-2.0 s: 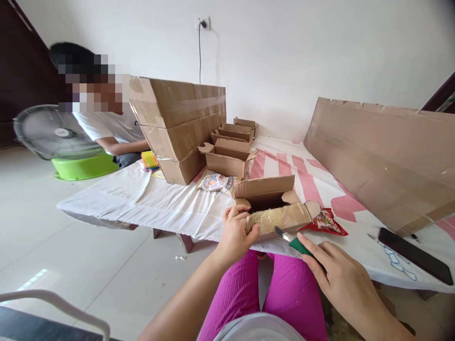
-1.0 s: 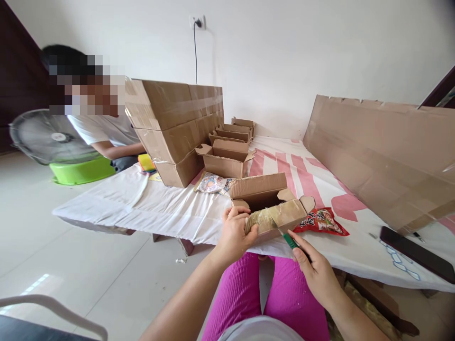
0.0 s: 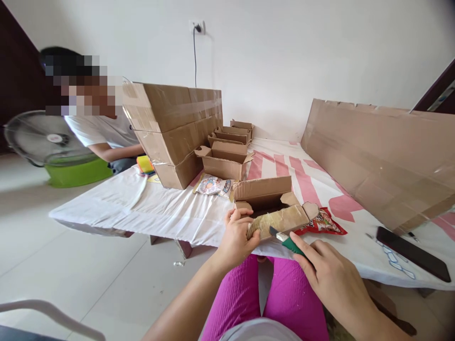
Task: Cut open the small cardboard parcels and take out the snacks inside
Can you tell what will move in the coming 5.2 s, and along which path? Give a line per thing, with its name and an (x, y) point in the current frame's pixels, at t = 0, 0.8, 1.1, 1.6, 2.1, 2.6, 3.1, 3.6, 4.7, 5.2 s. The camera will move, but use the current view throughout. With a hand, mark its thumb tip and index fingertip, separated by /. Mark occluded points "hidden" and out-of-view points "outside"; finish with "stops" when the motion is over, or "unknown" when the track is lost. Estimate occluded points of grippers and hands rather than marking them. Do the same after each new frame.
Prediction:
small open cardboard box with taped flap: (272, 210) (268, 208) (266, 207) (263, 206) (265, 209) (267, 216) (267, 217) (262, 221) (271, 221) (272, 221)
green utility knife: (288, 242) (288, 241) (283, 238) (283, 240) (295, 241) (275, 220) (277, 206) (301, 205) (280, 211) (284, 209)
left hand: (257, 230)/(254, 238) (256, 229)/(255, 237) (256, 229)/(256, 237) (254, 228)/(255, 236) (253, 229)/(254, 235) (259, 236)/(263, 240) (260, 233)/(263, 239) (251, 232)/(254, 237) (258, 235)/(263, 237) (260, 236)/(264, 241)
right hand: (298, 257)/(292, 234) (292, 247)/(285, 232) (288, 251)/(286, 230) (285, 245)/(281, 229) (289, 248)/(291, 242) (275, 221)/(277, 219) (280, 214)/(279, 206) (294, 211)/(291, 206) (286, 221)/(283, 211) (281, 219)/(286, 211)

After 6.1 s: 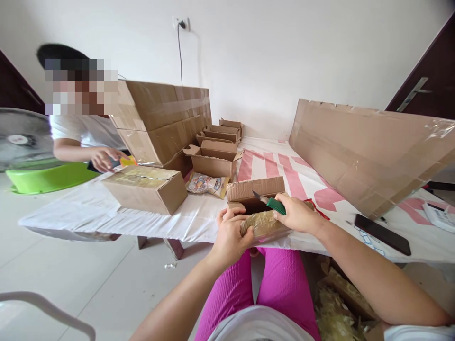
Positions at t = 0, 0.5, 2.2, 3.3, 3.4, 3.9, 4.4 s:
small open cardboard box with taped flap: (262, 210) (243, 204) (202, 189) stops
green utility knife: (274, 205) (312, 194) (303, 236) (304, 271) (316, 267) (348, 234) (347, 230)
left hand: (250, 227)/(254, 230) (230, 214)/(232, 215) (178, 207)/(163, 197) (294, 299)/(287, 292) (285, 291)/(277, 284) (284, 272)/(280, 268) (283, 268)/(278, 259)
right hand: (276, 214)/(274, 208) (308, 201)/(308, 198) (304, 239)/(302, 237) (292, 302)/(293, 290) (304, 286)/(300, 273) (336, 236)/(337, 231) (286, 272)/(282, 276)

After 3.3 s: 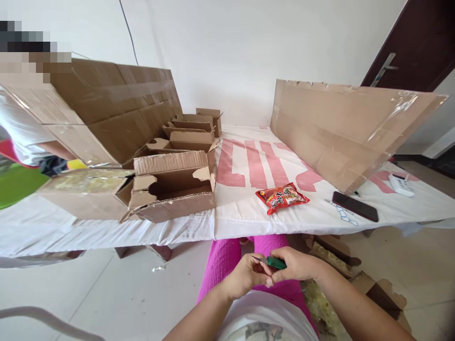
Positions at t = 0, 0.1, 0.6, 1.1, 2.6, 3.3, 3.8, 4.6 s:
green utility knife: (274, 262) (288, 255) (323, 213) stops
left hand: (274, 284)/(269, 278) (266, 278)/(260, 272) (266, 259)/(263, 255) (264, 255)/(260, 247) (257, 253)/(253, 252) (260, 255)/(255, 256) (257, 254)/(253, 256) (247, 248)/(251, 259)
right hand: (274, 286)/(276, 273) (285, 269)/(282, 256) (315, 215)/(315, 211) (268, 259)/(265, 263) (318, 280)/(318, 286) (318, 294)/(314, 299) (316, 288)/(313, 295) (299, 219)/(299, 212)

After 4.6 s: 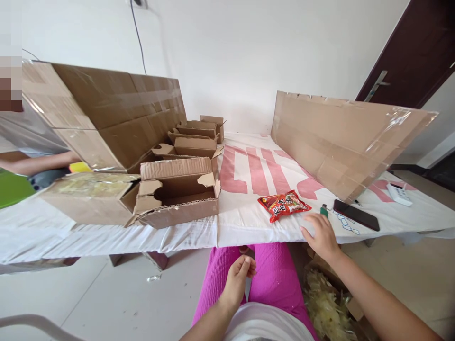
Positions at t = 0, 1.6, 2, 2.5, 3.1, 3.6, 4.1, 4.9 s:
small open cardboard box with taped flap: (178, 194) (178, 194) (178, 194) (178, 192) (186, 180) (190, 169) (192, 160) (192, 159)
red snack packet: (284, 205) (265, 192) (251, 218) stops
left hand: (252, 256)/(255, 267) (262, 185)/(260, 188) (231, 230)/(223, 220) (189, 207)/(150, 204) (198, 193)/(163, 191) (202, 180)/(171, 178) (203, 170)/(177, 169) (250, 213)/(245, 201)
right hand: (302, 227)/(302, 220) (278, 182)/(272, 186) (261, 201)/(260, 207) stops

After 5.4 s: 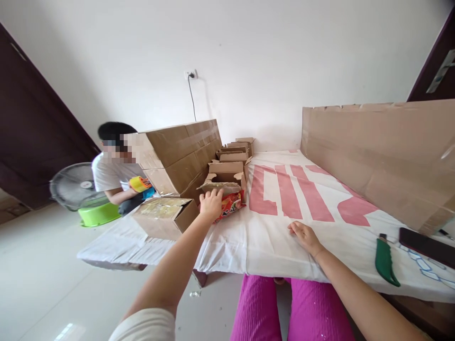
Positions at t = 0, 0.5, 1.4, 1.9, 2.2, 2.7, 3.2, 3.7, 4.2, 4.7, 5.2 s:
green utility knife: (385, 260) (385, 260) (385, 260) (385, 260) (385, 260) (385, 260) (379, 250) (316, 208) (276, 219) (327, 219) (350, 247)
red snack packet: (229, 204) (219, 201) (218, 221) stops
small tape-covered cardboard parcel: (165, 217) (165, 217) (174, 228) (261, 240) (266, 239) (284, 239) (285, 236) (283, 236) stops
left hand: (223, 206)/(227, 196) (228, 217)/(226, 201) (184, 227)/(183, 230) (302, 250)/(299, 250) (287, 251)/(286, 240) (259, 248)/(246, 233) (262, 251)/(248, 228) (261, 247)/(253, 232) (260, 247)/(253, 232) (260, 246)/(253, 232) (262, 246)/(249, 227)
right hand: (292, 224)/(289, 230) (289, 227)/(291, 235) (287, 230)/(289, 235) (309, 216)/(301, 221) (312, 216)/(304, 220) (305, 220)/(302, 225) (367, 250)/(381, 245) (324, 216)/(317, 203) (285, 222)/(274, 215) (336, 221)/(327, 212) (351, 248)/(349, 238)

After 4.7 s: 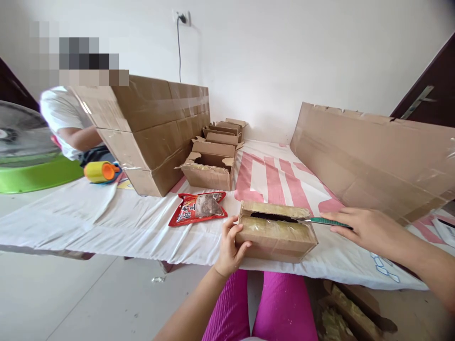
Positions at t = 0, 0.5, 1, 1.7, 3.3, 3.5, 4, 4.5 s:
green utility knife: (324, 222) (327, 245) (333, 251) stops
small tape-covered cardboard parcel: (277, 232) (275, 234) (281, 230) (275, 231) (289, 231) (289, 231) (289, 231) (282, 223)
left hand: (248, 242)/(242, 226) (250, 242)/(239, 220) (220, 223)/(225, 218) (238, 234)/(235, 228) (259, 277)/(258, 271) (243, 235)/(234, 222) (249, 229)/(246, 217) (251, 231)/(248, 221)
right hand: (332, 224)/(322, 214) (328, 246)/(326, 237) (306, 255)/(303, 248) (303, 254)/(303, 251) unknown

